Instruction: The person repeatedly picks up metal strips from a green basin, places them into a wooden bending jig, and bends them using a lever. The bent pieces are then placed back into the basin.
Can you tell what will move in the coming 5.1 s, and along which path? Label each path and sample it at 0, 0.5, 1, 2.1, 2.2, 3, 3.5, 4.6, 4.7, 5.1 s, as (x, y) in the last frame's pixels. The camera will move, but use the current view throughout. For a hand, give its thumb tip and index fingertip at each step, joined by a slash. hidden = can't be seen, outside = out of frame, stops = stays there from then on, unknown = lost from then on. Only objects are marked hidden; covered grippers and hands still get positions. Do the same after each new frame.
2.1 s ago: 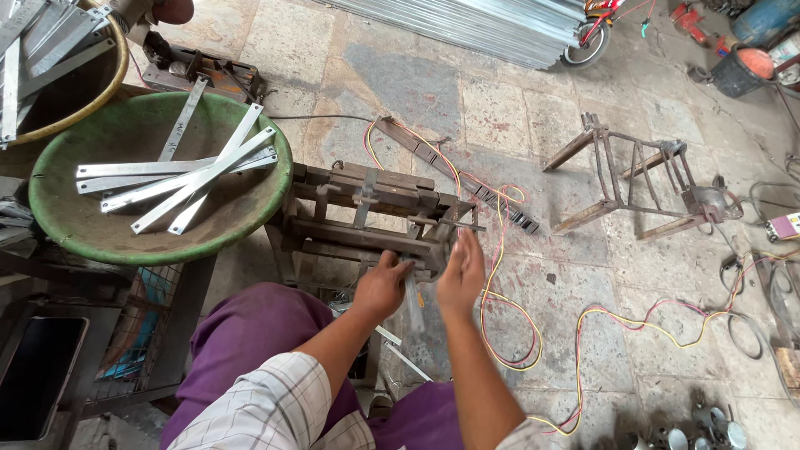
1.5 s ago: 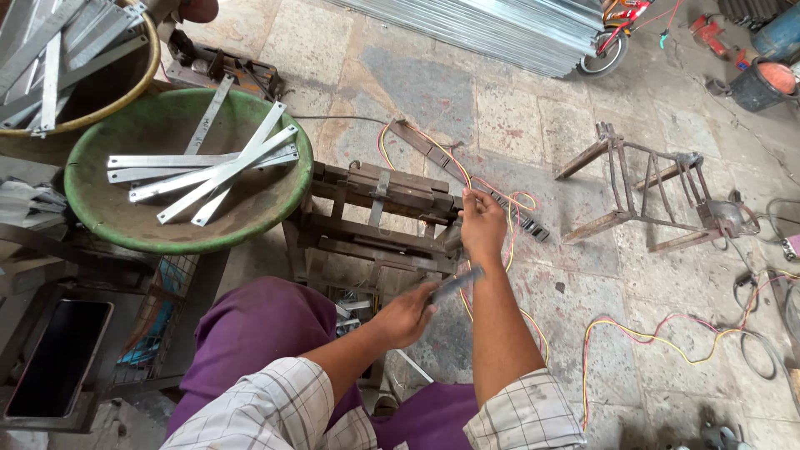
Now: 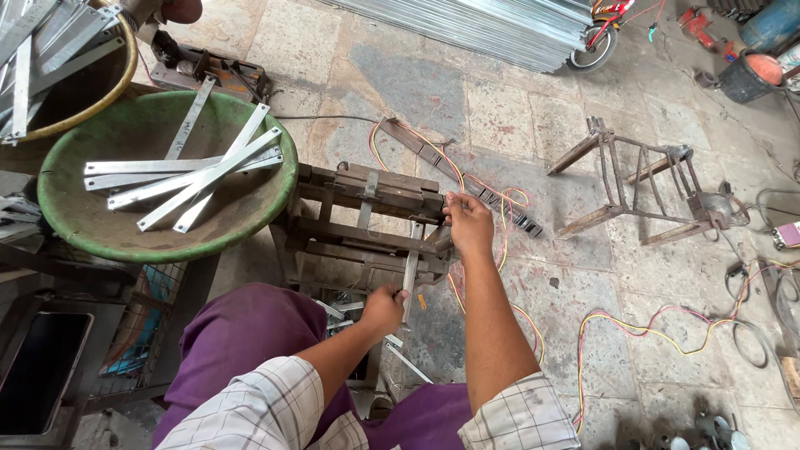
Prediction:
bending jig lever handle: (442, 229) (443, 225) (435, 272) (438, 232) (434, 239) (434, 235) (442, 237) (450, 230) (452, 241) (443, 272)
flat metal strip with holes: (410, 278) (407, 271) (406, 286) (378, 321) (380, 294) hidden hidden hidden hidden hidden
flat metal strip with holes: (209, 179) (209, 179) (209, 179) (209, 179) (209, 179) (203, 130) (404, 319) (408, 297) (409, 304) (411, 305)
left hand: (406, 292)/(401, 291) (405, 285)/(399, 285) (402, 280)/(398, 277) (381, 327)/(382, 304) (376, 319)/(385, 292) (185, 156)/(192, 150) (403, 330)/(399, 326) (409, 293)/(402, 287) (408, 289)/(402, 285) (401, 298)/(417, 278)
right hand: (449, 194)/(450, 200) (451, 215)/(453, 210) (434, 290)/(441, 281) (446, 206)/(449, 193) (443, 216)/(443, 200) (435, 202)/(440, 189) (449, 201)/(451, 191) (445, 234)/(456, 220) (442, 259)/(458, 241) (452, 283)/(460, 268)

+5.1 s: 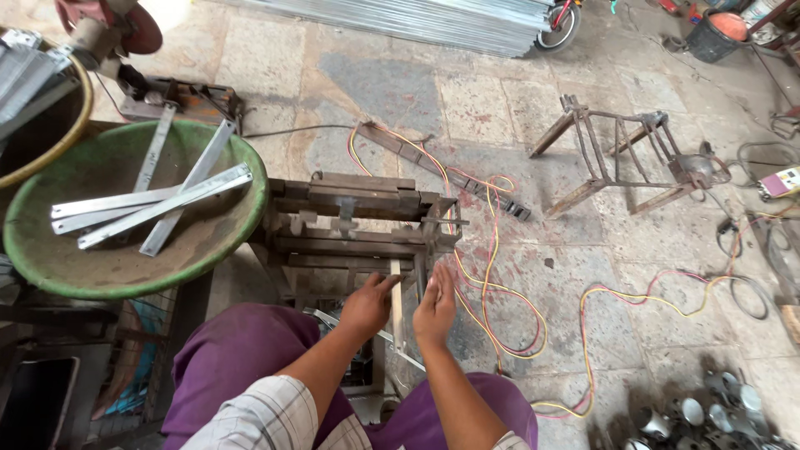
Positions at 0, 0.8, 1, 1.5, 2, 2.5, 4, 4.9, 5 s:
bending jig lever handle: (424, 267) (424, 226) (421, 229) (421, 229) (421, 227) (422, 227) (418, 225) (426, 234) (423, 261)
flat metal strip with holes: (396, 304) (411, 261) (409, 269) (379, 284) (395, 293) (398, 291) (397, 278) stops
left hand: (385, 298)/(399, 276) (399, 258)/(398, 248) (403, 275)/(397, 257) (391, 322)/(387, 323) (402, 312)/(393, 316) (394, 302)/(392, 306) (393, 279)/(390, 282) (390, 269)/(386, 272) (385, 268)/(383, 265)
right hand: (433, 277)/(441, 261) (421, 188)/(432, 183) (419, 190)/(432, 184) (420, 192)/(431, 183) (420, 190)/(431, 182) (420, 192)/(431, 183) (420, 197)/(425, 189) (426, 251)/(438, 236) (427, 273)/(442, 260)

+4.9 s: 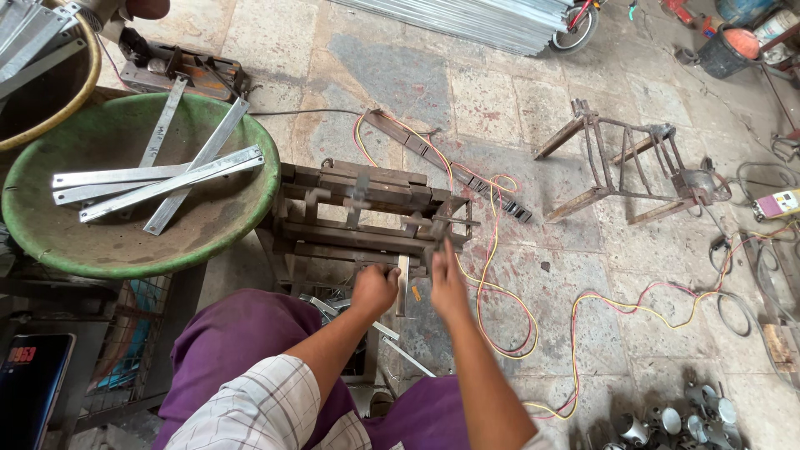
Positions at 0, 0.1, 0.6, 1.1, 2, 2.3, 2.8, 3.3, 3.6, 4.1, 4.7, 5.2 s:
bending jig lever handle: (439, 238) (432, 264) (440, 222) (438, 229) (420, 239) (424, 235) (435, 235) (436, 231) (433, 231) (439, 237) (436, 223) (434, 230)
flat metal strip with holes: (402, 284) (403, 282) (415, 267) (391, 324) hidden hidden hidden hidden hidden hidden hidden hidden
flat metal strip with holes: (170, 184) (170, 184) (170, 184) (170, 184) (157, 185) (202, 113) (395, 321) (395, 302) (398, 299) (402, 304) (418, 277) (407, 302)
left hand: (398, 270)/(393, 273) (393, 269)/(391, 265) (401, 273)/(405, 264) (368, 332)/(380, 320) (142, 194)/(139, 184) (180, 153)/(189, 138) (389, 324)/(391, 323) (393, 295)/(391, 298) (394, 287)/(394, 288) (394, 281)/(394, 278) (406, 277)/(410, 257) (418, 313)/(411, 287)
right hand: (438, 256)/(450, 241) (437, 277)/(451, 264) (467, 219)/(461, 203) (463, 185)/(453, 183) (430, 200)/(433, 184) (436, 190)/(440, 178) (455, 192)/(451, 181) (456, 192)/(452, 182) (454, 192)/(450, 184) (437, 254)/(444, 237) (452, 208)/(456, 194) (444, 193)/(451, 184)

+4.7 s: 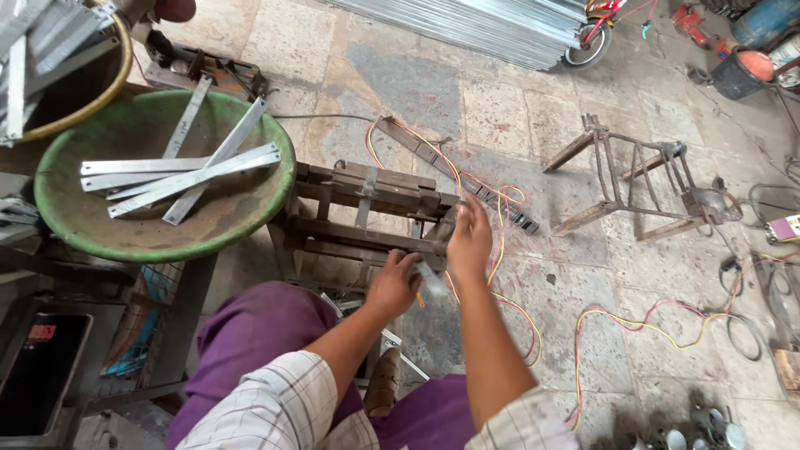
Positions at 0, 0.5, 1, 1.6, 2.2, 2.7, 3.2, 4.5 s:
bending jig lever handle: (448, 225) (445, 232) (449, 236) (445, 232) (443, 233) (447, 252) (458, 224) (439, 239)
flat metal strip with holes: (428, 278) (418, 301) (408, 303) (415, 286) (413, 274) (412, 286) (428, 267) hidden
left hand: (417, 277)/(421, 257) (429, 311)/(422, 285) (411, 326)/(401, 330) (420, 313)/(417, 327) (420, 283)/(412, 298) (408, 271)/(403, 289) (413, 281)/(414, 253) (228, 168)/(223, 142)
right hand: (463, 211)/(467, 197) (455, 196)/(462, 188) (456, 200)/(463, 192) (453, 197)/(459, 188) (451, 199)/(458, 192) (442, 270)/(452, 254) (481, 226)/(483, 209) (462, 193)/(452, 195)

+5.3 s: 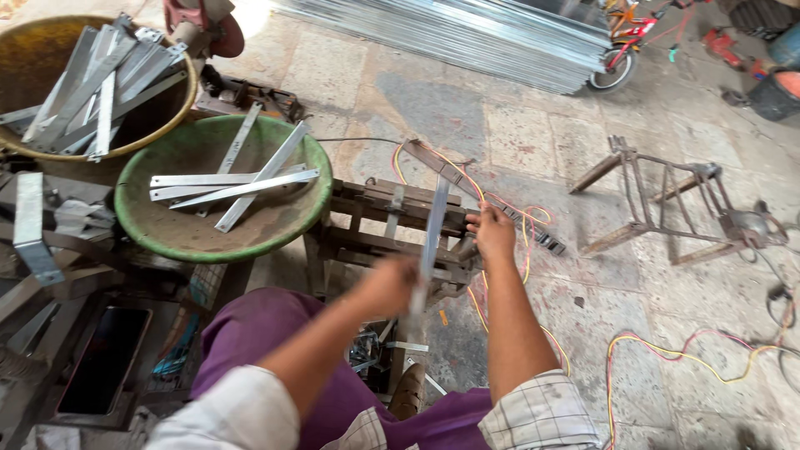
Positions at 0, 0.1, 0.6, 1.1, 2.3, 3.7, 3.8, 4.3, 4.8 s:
bending jig lever handle: (466, 245) (469, 246) (473, 241) (473, 239) (499, 236) (475, 241) (473, 240) (475, 257) (483, 245)
flat metal strip with holes: (430, 246) (434, 309) (431, 309) (434, 304) (458, 296) (441, 292) (442, 294) (444, 298) (447, 279)
left hand: (412, 289)/(418, 279) (432, 324)/(434, 317) (434, 301)/(431, 298) (438, 299)/(434, 290) (448, 273)/(458, 263) (444, 294)/(446, 297) (445, 294)/(449, 298) (441, 283)/(443, 290) (447, 283)/(453, 276)
right hand: (486, 206)/(477, 206) (488, 205)/(480, 204) (491, 202)/(484, 202) (489, 198)/(482, 200) (507, 251)/(513, 236) (488, 206)/(484, 201) (487, 206)/(484, 203) (473, 278)/(481, 264) (497, 256)/(495, 242)

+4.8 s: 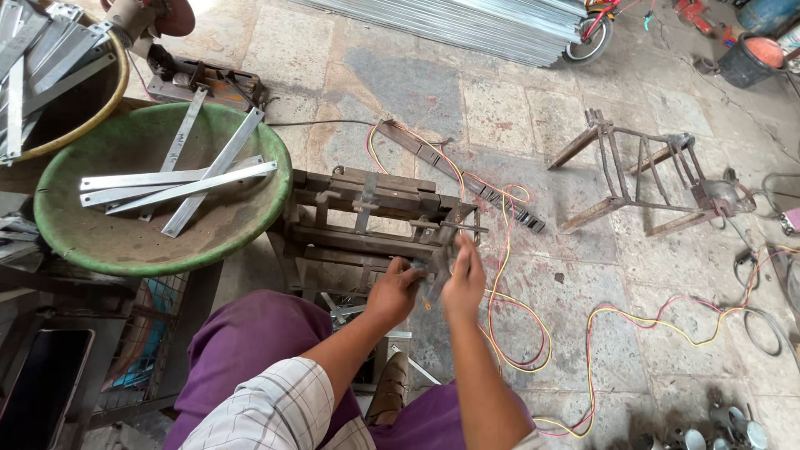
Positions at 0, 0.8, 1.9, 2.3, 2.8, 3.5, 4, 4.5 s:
bending jig lever handle: (452, 240) (431, 243) (446, 239) (442, 234) (441, 225) (453, 236) stops
flat metal strip with holes: (191, 189) (191, 189) (405, 325) (404, 303) (408, 303) (417, 284) (425, 267) (408, 294)
left hand: (417, 281)/(424, 274) (306, 232)/(318, 217) (407, 316)/(403, 309) (408, 280)/(403, 281) (411, 280)/(407, 282) (405, 286)/(417, 265) (420, 297)/(415, 275) (413, 315)/(416, 320)
right hand: (467, 251)/(465, 236) (443, 208)/(444, 192) (457, 198)/(458, 194) (451, 196)/(455, 191) (442, 212)/(447, 206) (462, 252)/(469, 235) (452, 192)/(461, 188) (452, 196)/(461, 194)

